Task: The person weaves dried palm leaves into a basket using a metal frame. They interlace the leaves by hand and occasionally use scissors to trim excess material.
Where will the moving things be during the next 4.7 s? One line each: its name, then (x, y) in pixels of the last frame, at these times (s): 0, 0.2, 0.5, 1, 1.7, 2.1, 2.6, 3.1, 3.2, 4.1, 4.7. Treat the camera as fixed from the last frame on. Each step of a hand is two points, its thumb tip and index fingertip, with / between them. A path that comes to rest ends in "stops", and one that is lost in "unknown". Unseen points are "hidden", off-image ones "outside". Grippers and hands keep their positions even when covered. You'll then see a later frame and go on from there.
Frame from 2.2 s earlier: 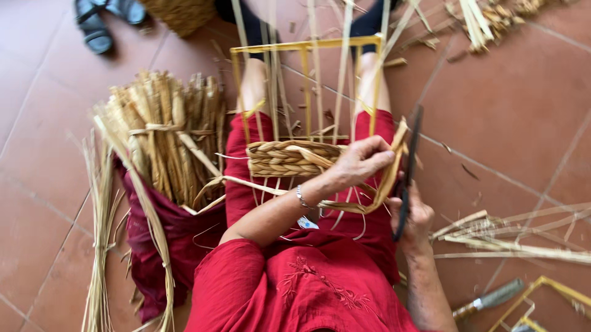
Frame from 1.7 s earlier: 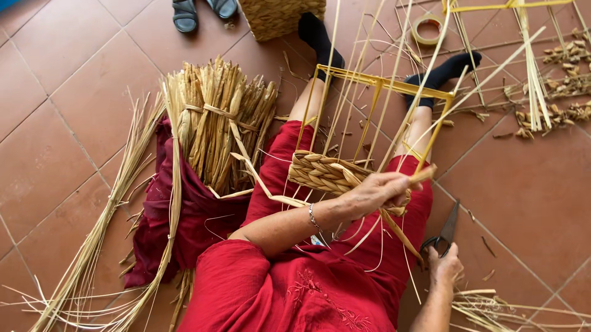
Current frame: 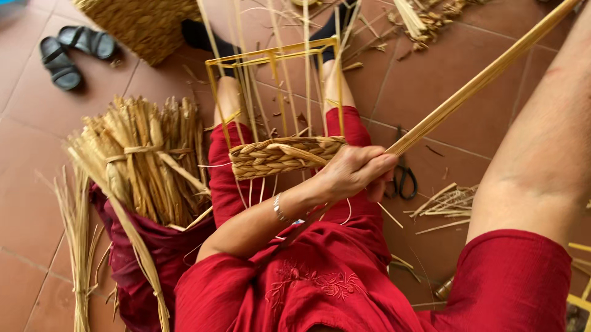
partly woven basket on yellow metal frame: (282, 115) (282, 115) (282, 115) (287, 119) (283, 124) (284, 125) (285, 123) (287, 122) (288, 124) (287, 128) (289, 129)
long dried palm leaf strand: (452, 103) (456, 132) (468, 166) (423, 165) (375, 164) (386, 172) (356, 167) (316, 162) (338, 172) (353, 186) (374, 183)
left hand: (391, 156)/(385, 175) (366, 194)/(355, 212) (339, 228)/(331, 226) (267, 142)/(264, 132) (273, 159)/(271, 157) (277, 143)/(271, 130) (280, 156)/(287, 136) (286, 133)/(283, 133) (289, 141)/(289, 143) (298, 143)/(285, 145) (303, 140)/(300, 136)

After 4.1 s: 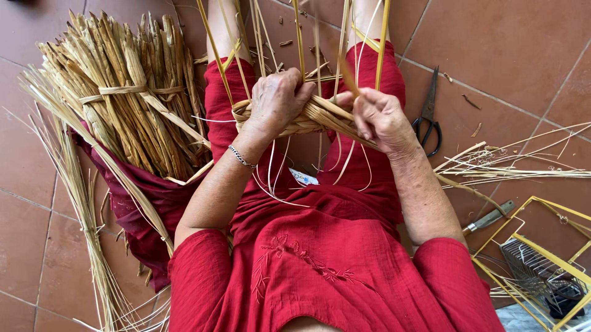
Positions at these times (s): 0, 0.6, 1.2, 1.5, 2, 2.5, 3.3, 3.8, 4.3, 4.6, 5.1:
long dried palm leaf strand: (374, 143) (402, 144) (449, 62) (432, 44) (414, 82) (415, 110) (386, 124) (375, 163) (377, 150) (382, 152) (373, 147)
left hand: (312, 84)/(296, 85) (319, 80)/(315, 75) (333, 107)/(314, 97) (333, 110)/(314, 104) (321, 82)/(318, 71) (319, 77)/(308, 72) (327, 110)/(335, 79) (326, 93)/(327, 78) (342, 95)/(337, 88) (328, 99)/(328, 91) (325, 70)/(319, 68)
right hand: (372, 95)/(359, 97) (370, 132)/(378, 125) (390, 64)/(406, 55) (382, 58)/(397, 51) (371, 90)/(379, 75) (343, 104)/(366, 105) (374, 88)/(384, 82) (385, 78)/(392, 78) (386, 104)/(384, 99) (340, 101)/(347, 91) (341, 99)/(354, 101)

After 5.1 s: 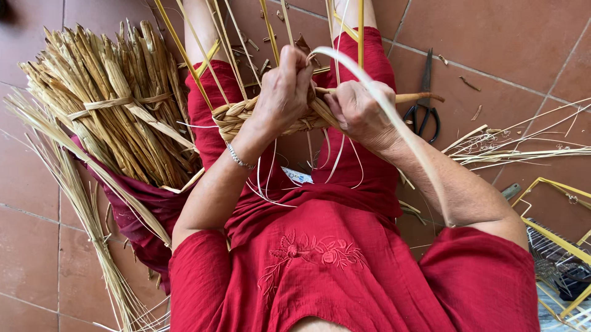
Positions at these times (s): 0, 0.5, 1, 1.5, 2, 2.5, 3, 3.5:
long dried palm leaf strand: (365, 140) (369, 142) (368, 147) (357, 141) (364, 141) (458, 60) (410, 67) (432, 72)
left hand: (309, 63)/(302, 61) (306, 83)/(301, 78) (308, 88)/(301, 82) (313, 93)/(307, 87) (319, 76)/(322, 63) (318, 100)/(339, 75) (352, 83)/(349, 56) (332, 95)/(328, 88)
right hand: (328, 92)/(342, 93) (323, 99)/(330, 89) (335, 88)/(339, 89) (317, 90)/(333, 87) (358, 123)/(371, 109) (369, 72)/(376, 67) (396, 67)/(420, 67) (340, 86)/(369, 79)

